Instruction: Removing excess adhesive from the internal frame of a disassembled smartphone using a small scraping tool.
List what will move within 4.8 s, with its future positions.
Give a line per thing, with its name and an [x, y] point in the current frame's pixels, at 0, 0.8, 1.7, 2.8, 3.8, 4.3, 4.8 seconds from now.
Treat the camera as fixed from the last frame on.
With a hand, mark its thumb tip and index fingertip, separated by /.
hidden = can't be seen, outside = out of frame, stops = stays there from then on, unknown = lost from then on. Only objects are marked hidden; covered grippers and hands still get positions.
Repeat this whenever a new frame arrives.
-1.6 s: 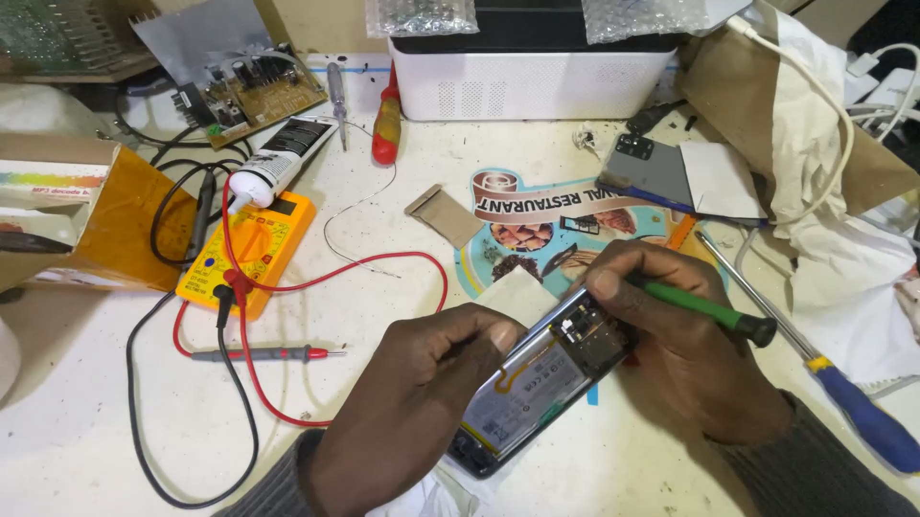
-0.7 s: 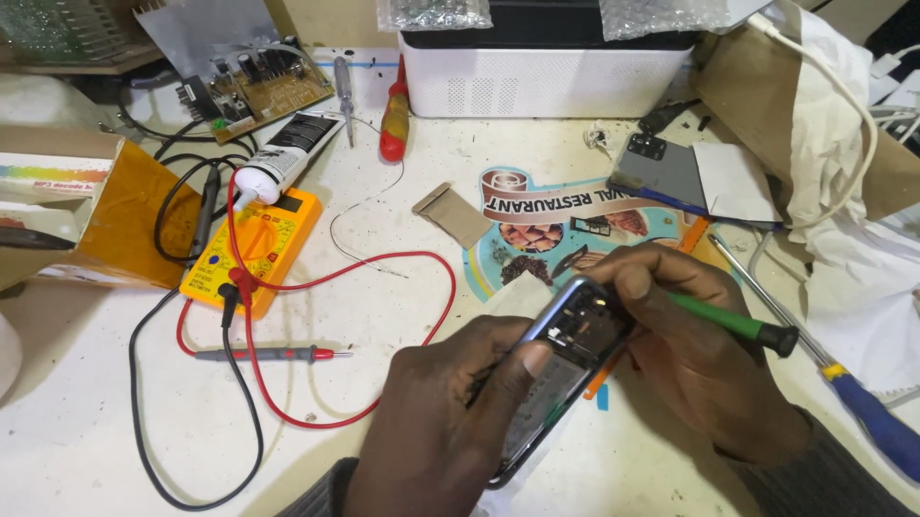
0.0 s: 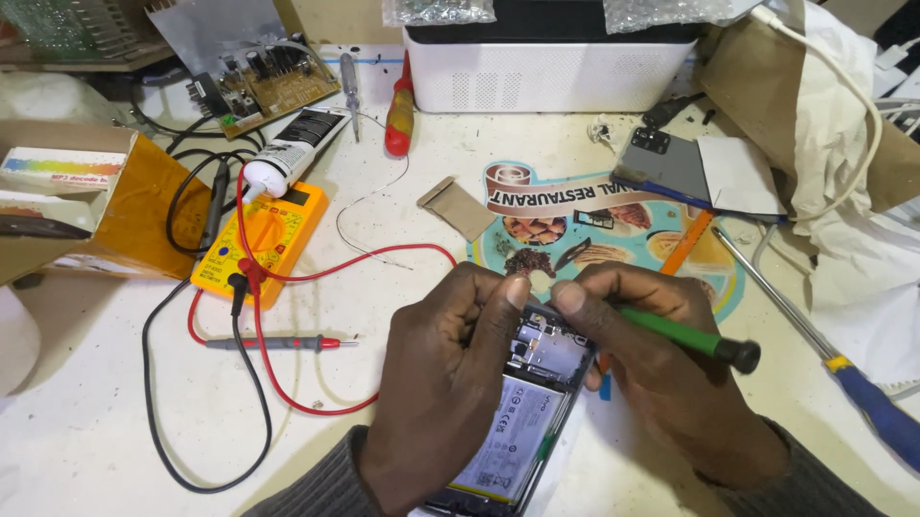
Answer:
opened smartphone with exposed battery: [515, 414] [505, 393] [509, 382] [516, 411] [538, 405] [533, 402] [524, 385]
green precision screwdriver: [664, 329] [683, 326] [687, 325] [700, 339] [731, 333] [711, 331] [672, 398]
left hand: [523, 282]/[524, 324] [477, 264]/[491, 310] [474, 271]/[499, 290] [498, 279]/[500, 327] [506, 291]/[522, 337] [577, 342]/[526, 324] [524, 300]/[483, 296]
right hand: [559, 294]/[562, 329] [567, 298]/[580, 331] [587, 295]/[573, 325] [581, 304]/[585, 342] [616, 316]/[622, 347] [599, 284]/[574, 331] [542, 350]/[557, 341]

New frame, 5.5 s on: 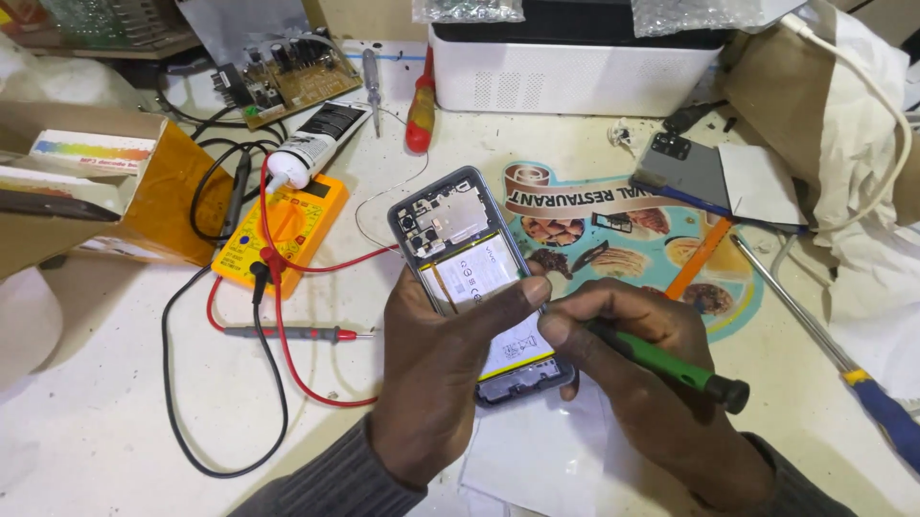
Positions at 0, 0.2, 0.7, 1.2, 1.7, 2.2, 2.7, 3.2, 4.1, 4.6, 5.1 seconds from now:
opened smartphone with exposed battery: [482, 284] [480, 288] [440, 268] [411, 269] [430, 294] [422, 282] [443, 297] [464, 307] [433, 264] [448, 275] [455, 299]
green precision screwdriver: [654, 360] [664, 365] [635, 375] [627, 382] [572, 462] [562, 461] [597, 409] [618, 445] [650, 391] [647, 433] [635, 427]
left hand: [550, 282]/[537, 240] [550, 284]/[522, 267] [509, 261]/[470, 244] [415, 223]/[465, 202] [411, 236]/[465, 228] [429, 254]/[462, 219] [456, 256]/[478, 253] [465, 261]/[496, 258] [473, 255]/[462, 193] [512, 314]/[491, 240] [494, 317]/[491, 234]
right hand: [544, 324]/[547, 334] [547, 331]/[547, 338] [527, 360]/[529, 350] [530, 355]/[552, 311] [518, 392]/[513, 377] [478, 389]/[496, 372] [525, 362]/[543, 330] [565, 396]/[543, 359] [537, 361]/[563, 310] [539, 363]/[559, 375] [530, 369]/[552, 361]

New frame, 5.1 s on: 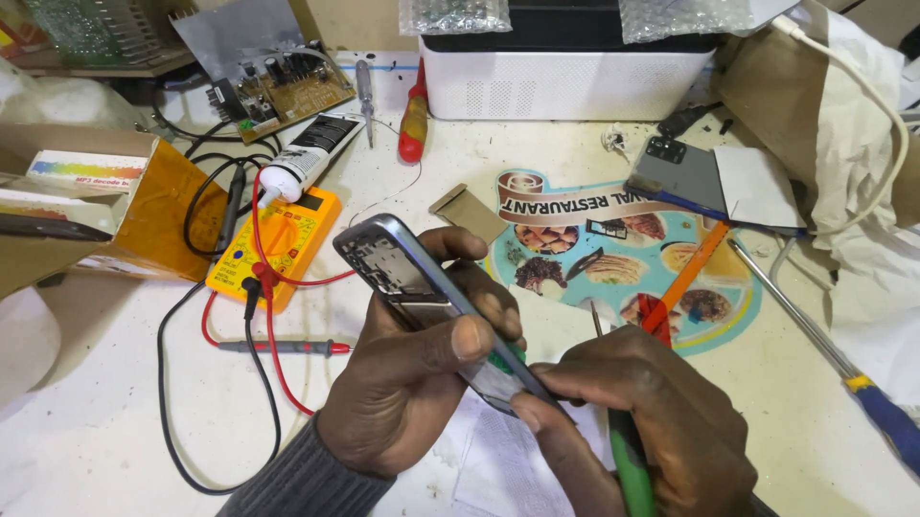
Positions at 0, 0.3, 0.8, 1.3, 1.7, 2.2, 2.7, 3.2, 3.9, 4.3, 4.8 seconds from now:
opened smartphone with exposed battery: [443, 316] [452, 326] [458, 315] [466, 335] [459, 320] [485, 344] [482, 351] [491, 341] [483, 354] [453, 329] [450, 341]
green precision screwdriver: [625, 445] [645, 443] [620, 428] [607, 433] [633, 411] [632, 432] [619, 462] [672, 411] [651, 408] [634, 409] [675, 463]
left hand: [481, 335]/[479, 247] [497, 347]/[490, 283] [513, 297]/[515, 262] [531, 322]/[533, 284] [498, 292]/[501, 256] [545, 332]/[549, 282] [529, 322]/[540, 279] [512, 301]/[538, 267] [526, 342]/[537, 295] [518, 313]/[505, 276] [458, 301]/[457, 250]
right hand: [519, 385]/[541, 378] [534, 399]/[540, 357] [547, 332]/[562, 332] [566, 337]/[579, 344] [546, 331]/[572, 316] [573, 332]/[592, 342] [558, 380]/[582, 364] [573, 359]/[549, 325] [539, 358]/[568, 371] [541, 349]/[563, 327] [545, 413]/[574, 389]

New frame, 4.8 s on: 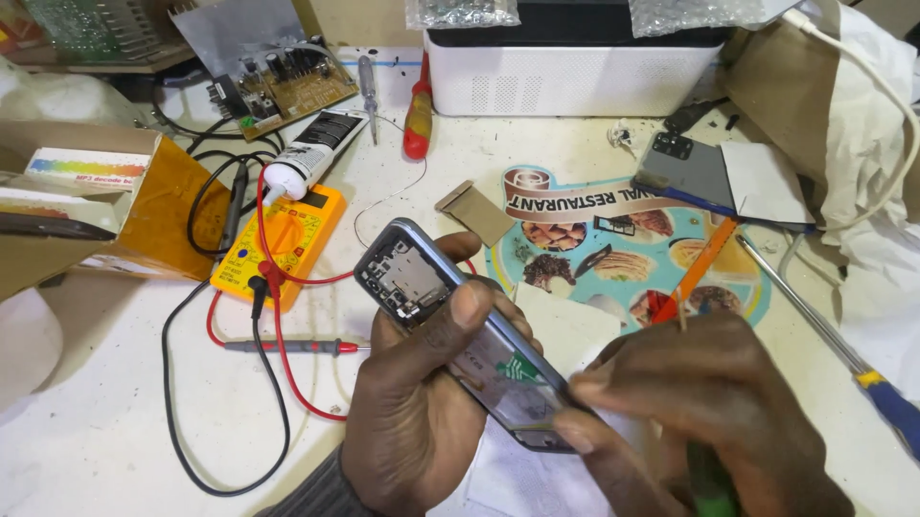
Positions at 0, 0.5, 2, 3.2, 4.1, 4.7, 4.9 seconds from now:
opened smartphone with exposed battery: [467, 337] [466, 330] [495, 316] [461, 321] [454, 363] [513, 304] [568, 345]
green precision screwdriver: [701, 460] [641, 461] [750, 434] [681, 446] [604, 426] [650, 408] [686, 246]
left hand: [476, 297]/[471, 245] [406, 276]/[476, 248] [556, 346]/[503, 265] [517, 345]/[491, 253] [402, 283]/[501, 231] [476, 249]/[485, 217] [560, 289]/[601, 302]
right hand: [565, 410]/[596, 386] [512, 419]/[551, 395] [602, 355]/[625, 337] [530, 407]/[555, 369] [520, 449]/[573, 484] [533, 330]/[568, 281] [590, 215]/[557, 209]

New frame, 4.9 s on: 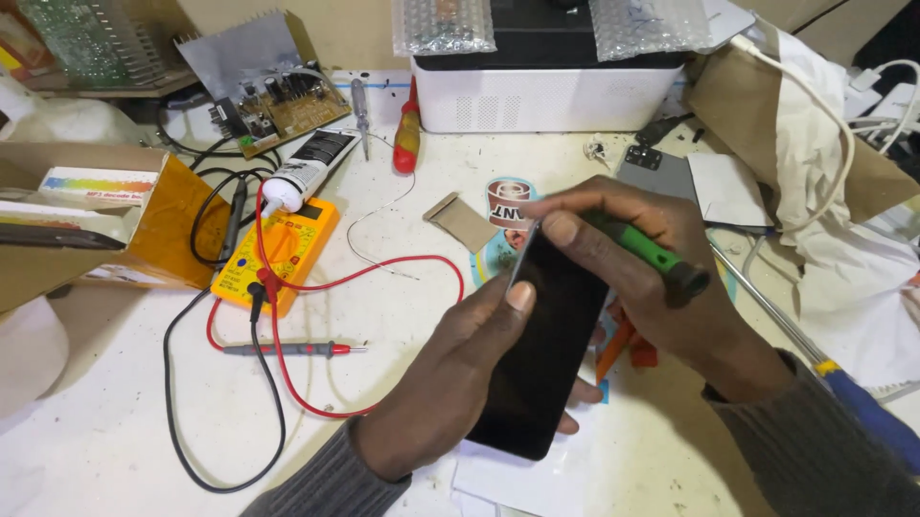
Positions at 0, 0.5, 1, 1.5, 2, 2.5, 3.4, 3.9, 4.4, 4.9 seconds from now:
opened smartphone with exposed battery: [540, 337] [547, 333] [541, 271] [545, 264] [526, 260] [537, 222] [516, 201] [518, 196] [519, 195] [505, 205]
green precision screwdriver: [640, 246] [657, 242] [667, 234] [675, 230] [666, 243] [690, 249] [677, 259] [674, 272] [673, 273] [651, 295]
left hand: [530, 285]/[572, 300] [542, 294]/[551, 314] [531, 234]/[525, 220] [521, 224]/[521, 223] [467, 207]/[487, 212] [493, 222]/[492, 248] [504, 237]/[506, 236] [523, 273]/[508, 223] [529, 268]/[514, 225] [369, 167]/[496, 188]
right hand: [554, 219]/[528, 216] [559, 224]/[569, 252] [587, 220]/[589, 222] [594, 209]/[591, 218] [576, 232]/[584, 240] [600, 213]/[612, 242] [584, 238]/[569, 229] [575, 243]/[572, 228] [569, 250]/[567, 221] [584, 253]/[600, 225]

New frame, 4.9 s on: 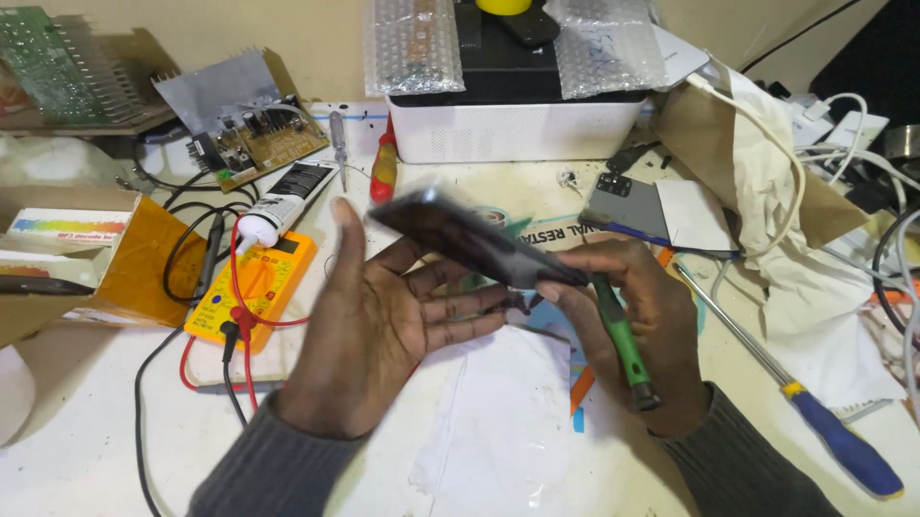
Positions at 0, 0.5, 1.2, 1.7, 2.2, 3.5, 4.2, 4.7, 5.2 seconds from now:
opened smartphone with exposed battery: [474, 241] [506, 355] [436, 336] [444, 341] [442, 334] [415, 330] stops
green precision screwdriver: [617, 327] [697, 289] [624, 257] [627, 253] [606, 276] [558, 314] [561, 317] stops
left hand: [338, 209]/[467, 223] [487, 332]/[542, 277] [457, 301]/[487, 268] [493, 324]/[491, 279] [495, 315]/[495, 283] [449, 288]/[442, 257] [444, 283]/[442, 253] stops
right hand: [552, 287]/[567, 259] [621, 287]/[605, 248] [585, 253]/[592, 269] [601, 247]/[602, 259] [595, 264]/[600, 279] [530, 322]/[534, 296] [534, 326]/[534, 300] stops

